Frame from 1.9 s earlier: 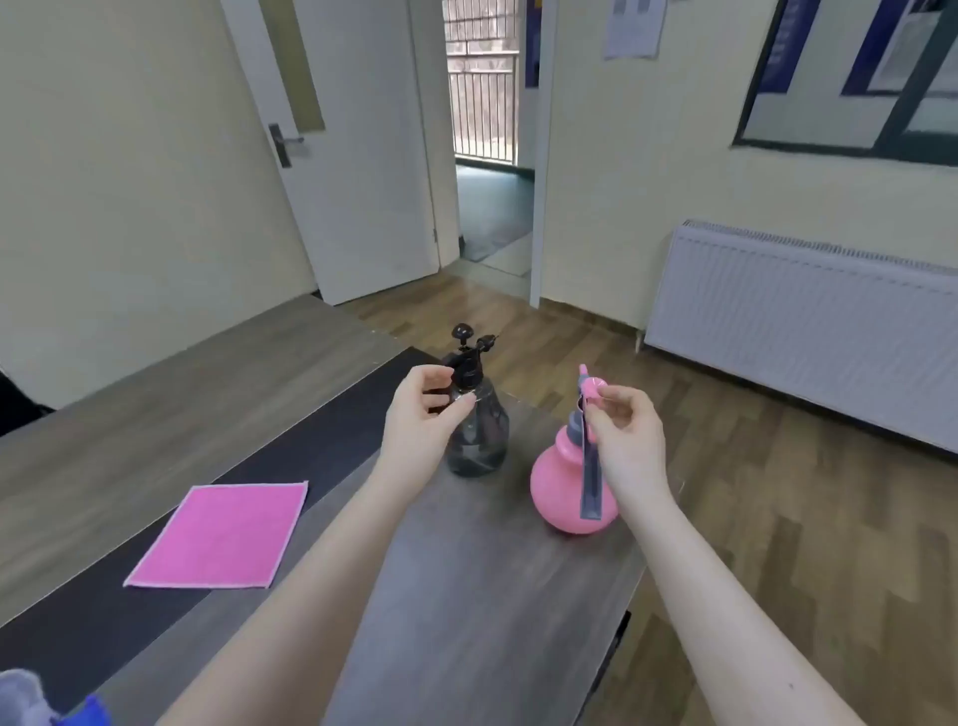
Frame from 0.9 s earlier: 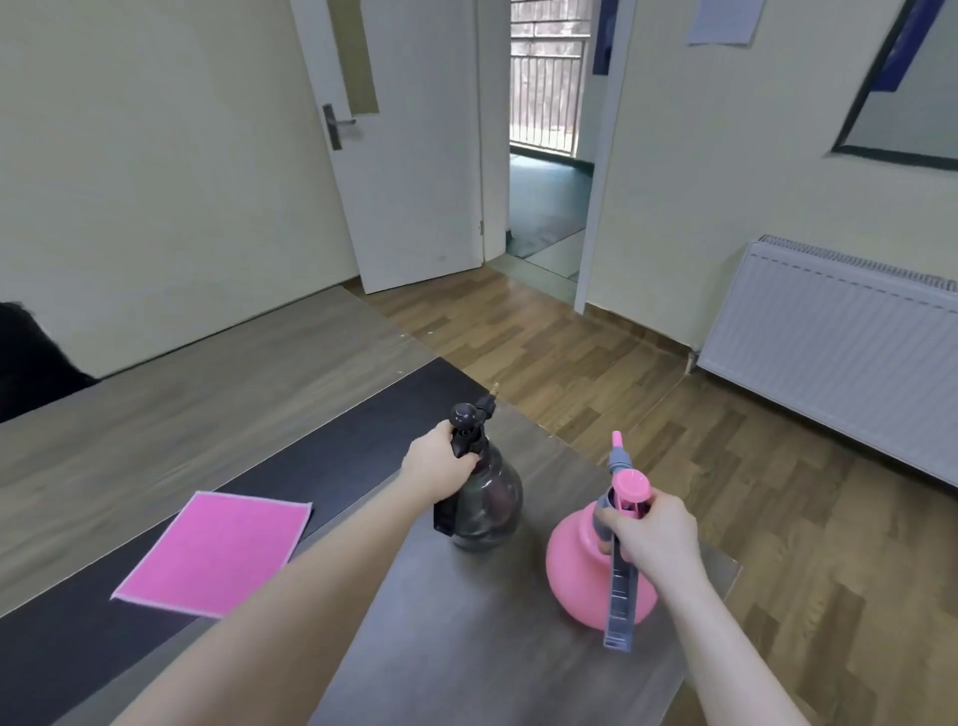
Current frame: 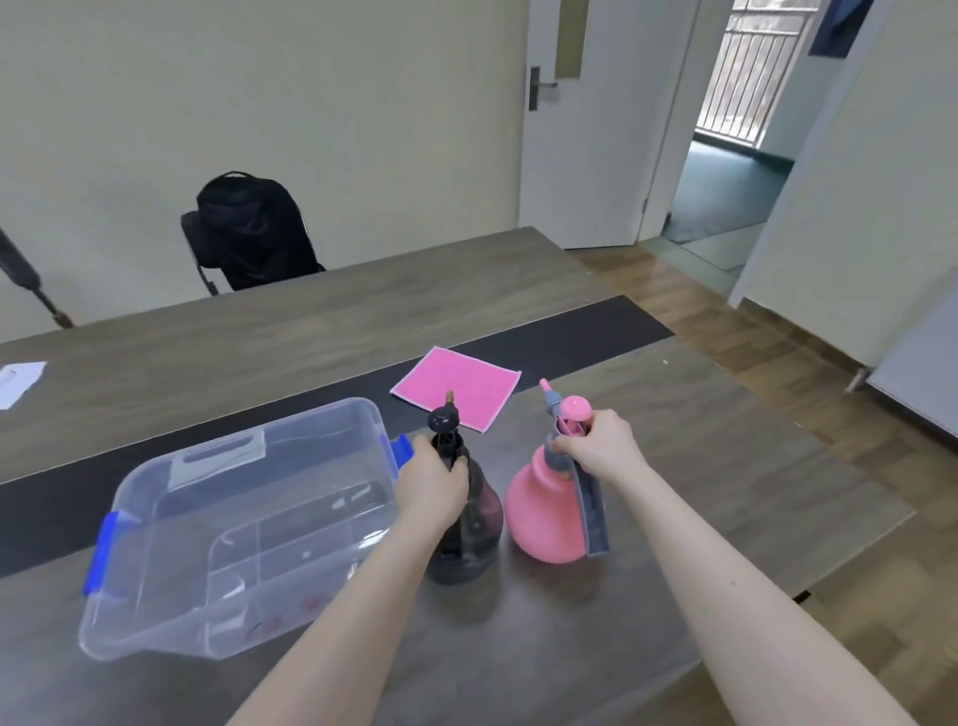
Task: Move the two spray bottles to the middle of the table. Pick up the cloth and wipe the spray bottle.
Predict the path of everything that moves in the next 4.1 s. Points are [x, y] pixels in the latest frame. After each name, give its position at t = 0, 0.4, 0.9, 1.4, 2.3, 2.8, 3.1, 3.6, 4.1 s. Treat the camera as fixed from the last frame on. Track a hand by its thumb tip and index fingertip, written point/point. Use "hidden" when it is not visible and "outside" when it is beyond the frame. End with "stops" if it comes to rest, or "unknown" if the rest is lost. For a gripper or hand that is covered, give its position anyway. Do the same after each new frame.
black spray bottle: [464, 521] [450, 499] stops
pink spray bottle: [554, 501] [555, 500] [548, 513] [548, 513] [548, 513] [553, 510] [546, 515] [552, 521] [529, 505]
pink cloth: [457, 385] [457, 385] [457, 385] [470, 392] [646, 309] [727, 463] [637, 516] [483, 449] [599, 478]
left hand: [455, 455]/[435, 447] [456, 399]/[434, 432] [480, 363]/[473, 366] [485, 364]/[475, 370] [667, 328]/[636, 288] [602, 451]/[553, 414] [592, 439]/[564, 433] [589, 426]/[572, 426] [596, 429]/[588, 420]
right hand: [556, 447]/[565, 443] [567, 430]/[559, 431] [519, 404]/[503, 402] [513, 459]/[502, 432] [687, 269]/[706, 289] [771, 427]/[805, 463] [637, 473]/[652, 495] [546, 435]/[556, 447] [574, 490]/[583, 450]

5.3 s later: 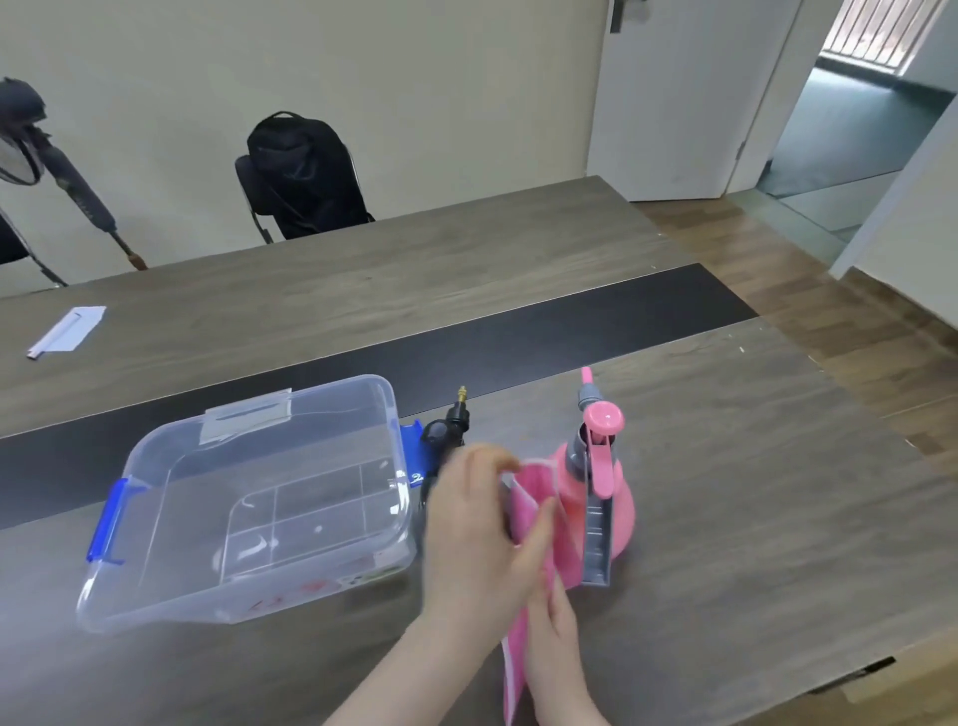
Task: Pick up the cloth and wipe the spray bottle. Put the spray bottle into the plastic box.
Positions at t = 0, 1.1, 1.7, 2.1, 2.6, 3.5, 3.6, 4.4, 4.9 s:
black spray bottle: [443, 446] [449, 508] [449, 523] [450, 515] [452, 536] [455, 563] [458, 554] [441, 542] [422, 541]
pink spray bottle: [594, 501] [594, 501] [594, 501] [594, 501] [594, 501] [594, 501] [594, 501] [568, 506] [560, 501]
pink cloth: [531, 561] [485, 514] [507, 566] [484, 580] [511, 565] [732, 589] [688, 566] [635, 587] [635, 587]
left hand: [550, 496]/[524, 465] [455, 471]/[453, 463] [462, 500]/[445, 511] [459, 493]/[443, 507] [462, 493]/[447, 509] [485, 496]/[457, 463] [487, 491]/[463, 464] [450, 488]/[466, 431] [419, 508]/[468, 453]
right hand: [520, 571]/[512, 544] [461, 437]/[442, 453] [447, 610]/[443, 548] [421, 603]/[403, 608] [485, 614]/[457, 592] [721, 539]/[707, 497] [694, 543]/[680, 517] [570, 436]/[613, 406] [562, 445]/[593, 441]

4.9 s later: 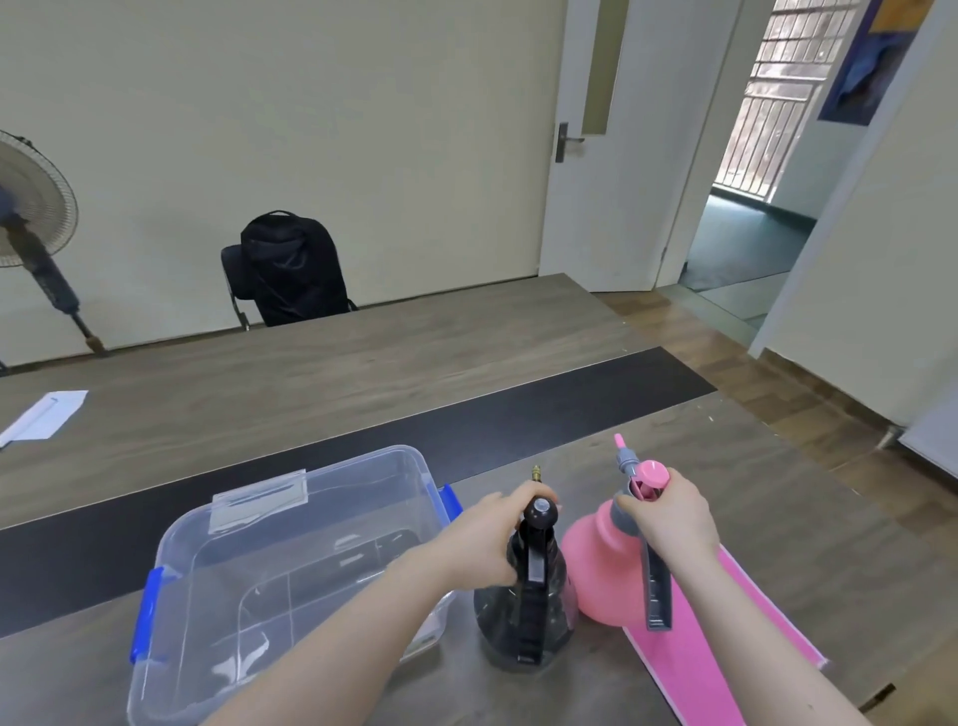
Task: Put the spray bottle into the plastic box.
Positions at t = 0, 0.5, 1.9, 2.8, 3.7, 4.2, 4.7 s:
black spray bottle: [525, 591] [534, 601] [202, 592] [243, 613] [265, 603] stops
pink spray bottle: [614, 554] [620, 552] [294, 502] [328, 542] [334, 524] [334, 520] [343, 527]
clear plastic box with blue latches: [284, 591] [284, 591] [284, 591] [284, 591] [284, 591] [284, 591] [311, 566]
left hand: [512, 564]/[552, 509] [552, 575]/[568, 533] [171, 561]/[184, 508] [216, 577]/[228, 547] [250, 567]/[245, 518] [256, 560]/[230, 519] [332, 652]/[313, 630]
right hand: [620, 499]/[643, 495] [624, 495]/[646, 502] [278, 404]/[296, 396] [316, 474]/[332, 469] [316, 476]/[330, 462] [322, 471]/[321, 453] [330, 478]/[330, 453]

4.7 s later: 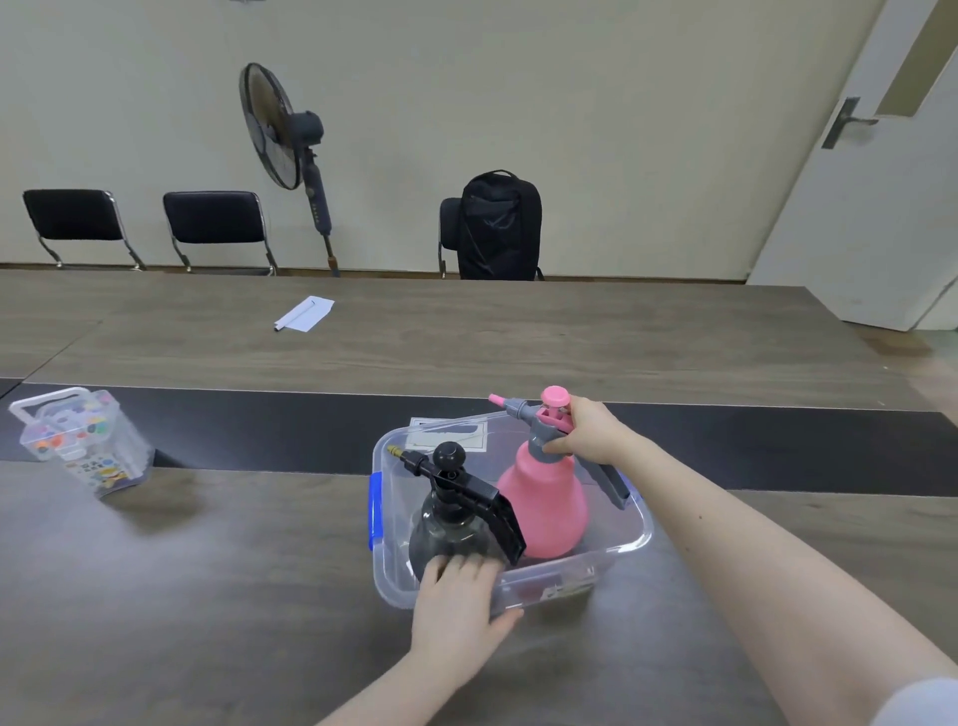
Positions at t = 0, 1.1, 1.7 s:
black spray bottle: [457, 524] [457, 524] [454, 553]
pink spray bottle: [542, 495] [558, 543] [554, 563]
clear plastic box with blue latches: [506, 519] [515, 562] [517, 557]
left hand: [519, 611]/[501, 580] [476, 628]/[496, 622] [486, 639]/[503, 626]
right hand: [544, 446]/[545, 421] [572, 485]/[561, 459] [417, 507]/[456, 469]

